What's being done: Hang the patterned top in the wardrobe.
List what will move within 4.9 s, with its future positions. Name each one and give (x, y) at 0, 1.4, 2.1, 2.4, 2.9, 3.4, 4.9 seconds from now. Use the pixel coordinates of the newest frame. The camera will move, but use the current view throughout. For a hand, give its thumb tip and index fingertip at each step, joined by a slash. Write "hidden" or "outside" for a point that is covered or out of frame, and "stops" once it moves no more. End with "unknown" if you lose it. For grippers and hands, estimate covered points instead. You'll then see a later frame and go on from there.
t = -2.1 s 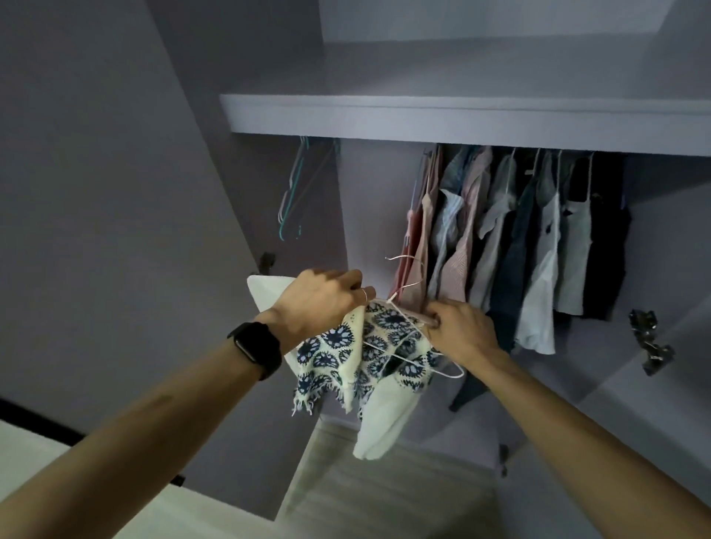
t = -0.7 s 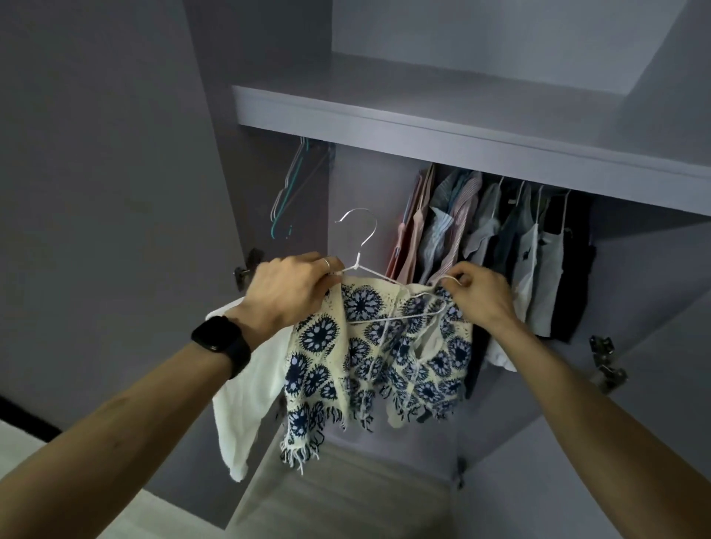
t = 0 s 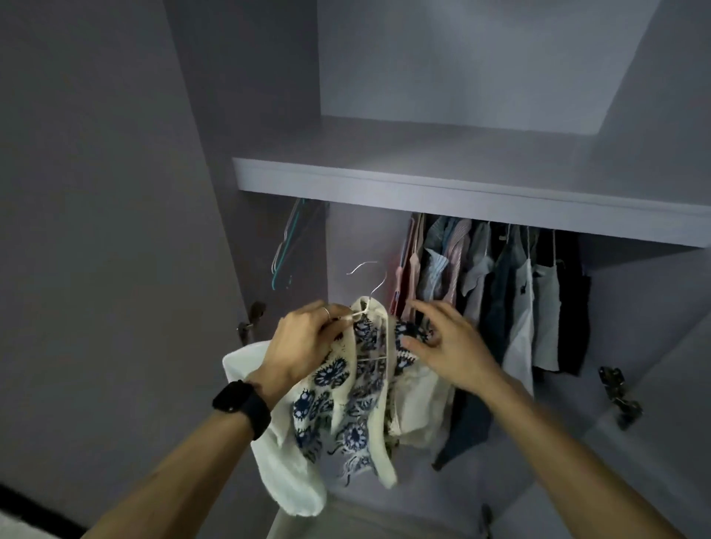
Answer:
blue and cream patterned crochet top: (350, 395) (354, 374) (346, 381) (349, 396) (355, 401) (338, 367) (376, 289)
white wire hanger: (367, 322) (348, 308) (357, 319) (365, 337) (362, 343) (360, 306) (390, 221)
left hand: (348, 318)/(350, 313) (350, 289)/(344, 294) (352, 294)/(350, 298) (366, 313)/(361, 319) (359, 318)/(356, 324) (298, 272)/(302, 242) (309, 195)/(295, 163)
right hand: (402, 338)/(402, 307) (415, 330)/(418, 307) (410, 337)/(403, 315) (385, 341)/(383, 339) (372, 341)/(375, 339) (364, 319)/(366, 323) (387, 222)/(396, 226)

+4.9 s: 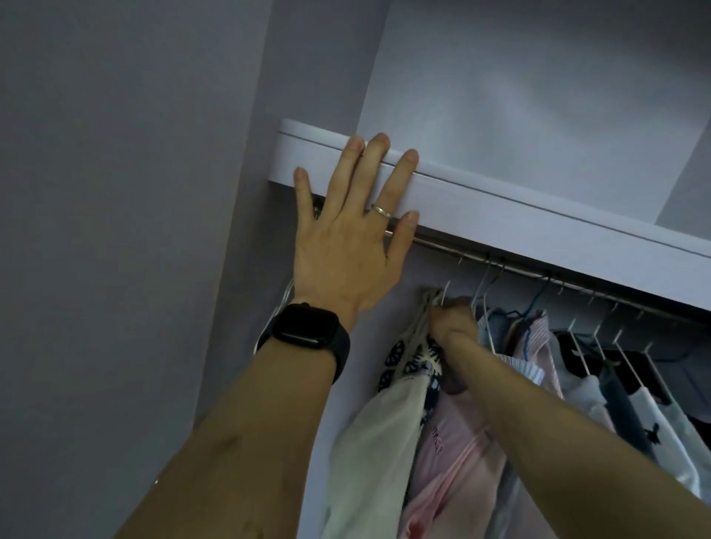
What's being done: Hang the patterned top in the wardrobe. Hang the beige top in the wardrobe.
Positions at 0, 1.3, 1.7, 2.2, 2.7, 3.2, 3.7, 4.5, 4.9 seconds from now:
blue and cream patterned crochet top: (398, 406) (457, 427) stops
left hand: (406, 210)/(400, 150) (429, 379)/(418, 281) outside outside unknown
right hand: (437, 302)/(441, 312) (612, 331)/(582, 298) outside outside unknown

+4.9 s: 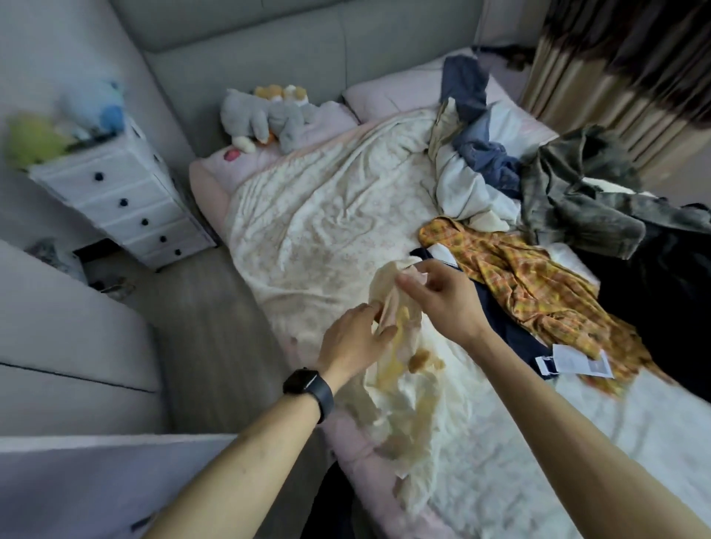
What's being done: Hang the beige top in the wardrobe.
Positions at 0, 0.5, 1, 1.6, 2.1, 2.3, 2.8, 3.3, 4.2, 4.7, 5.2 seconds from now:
beige short-sleeved top: (411, 378) (287, 508) outside outside outside outside outside outside hidden hidden hidden
left hand: (396, 324)/(383, 321) outside outside unknown
right hand: (399, 275)/(406, 282) (307, 434)/(331, 388) outside outside outside outside outside outside unknown

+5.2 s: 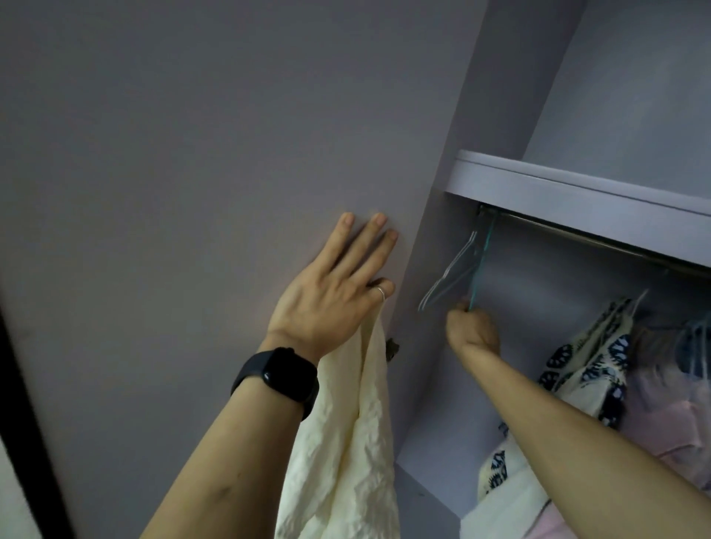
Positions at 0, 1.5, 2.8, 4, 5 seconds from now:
beige short-sleeved top: (344, 445) outside outside (700, 479) (610, 428)
teal plastic hanger: (479, 272) outside outside outside (660, 337)
left hand: (378, 282)/(385, 267) outside outside outside/(707, 216) (605, 80)/(614, 98)
right hand: (466, 300)/(463, 315) outside outside outside outside

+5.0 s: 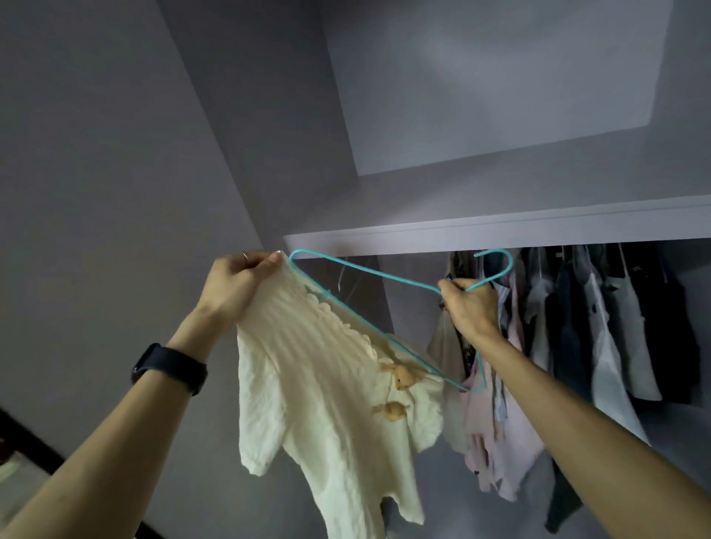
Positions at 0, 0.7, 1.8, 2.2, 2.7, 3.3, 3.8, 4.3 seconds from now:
beige short-sleeved top: (333, 395) (394, 409) (335, 457) (370, 444) (452, 416) (394, 439) (383, 441) (405, 446)
teal plastic hanger: (405, 306) (399, 299) (358, 388) (383, 359) (397, 351) (378, 365) (380, 365) (384, 377)
left hand: (279, 253)/(286, 260) (365, 286)/(362, 306) (320, 352)/(336, 339) (333, 336)/(357, 314) (379, 336)/(385, 323) (385, 348)/(384, 356) (384, 334)/(383, 344) (401, 338)/(398, 344)
right hand: (442, 281)/(443, 300) (374, 285)/(399, 296) (464, 386)/(470, 394) (501, 370)/(502, 372) (480, 340)/(477, 335) (467, 354)/(463, 345) (440, 353)/(438, 347) (439, 367)/(439, 366)

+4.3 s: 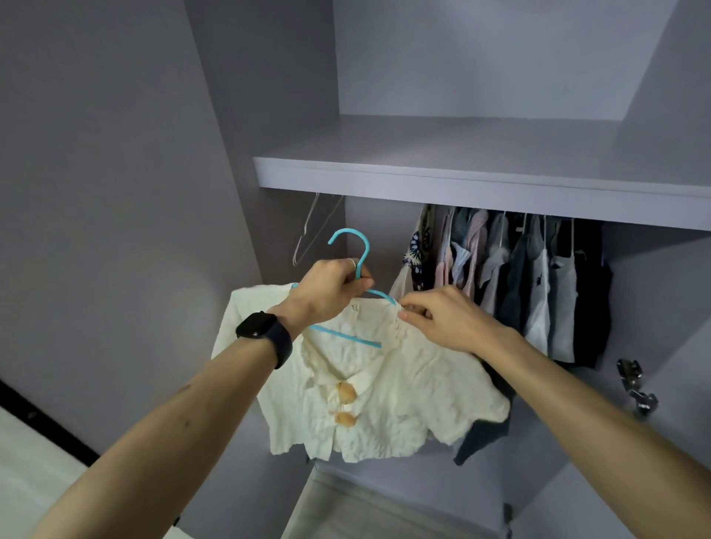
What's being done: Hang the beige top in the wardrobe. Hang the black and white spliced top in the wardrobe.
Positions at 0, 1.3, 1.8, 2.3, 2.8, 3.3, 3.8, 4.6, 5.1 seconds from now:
beige short-sleeved top: (355, 378) (344, 342) (369, 302) (370, 309) (374, 306) (374, 306) (374, 306) hidden hidden
teal plastic hanger: (350, 309) (369, 244) (392, 209) (394, 219) (396, 211) (396, 211) hidden hidden hidden
left hand: (368, 278)/(364, 284) (265, 278)/(258, 245) (262, 280)/(260, 250) (262, 280)/(261, 249) (297, 306)/(289, 273) (405, 404)/(409, 374) outside unknown
right hand: (400, 310)/(399, 310) (371, 270)/(373, 270) (386, 222)/(393, 224) (384, 243)/(397, 243) (376, 303)/(366, 293) (449, 415)/(445, 402) outside unknown

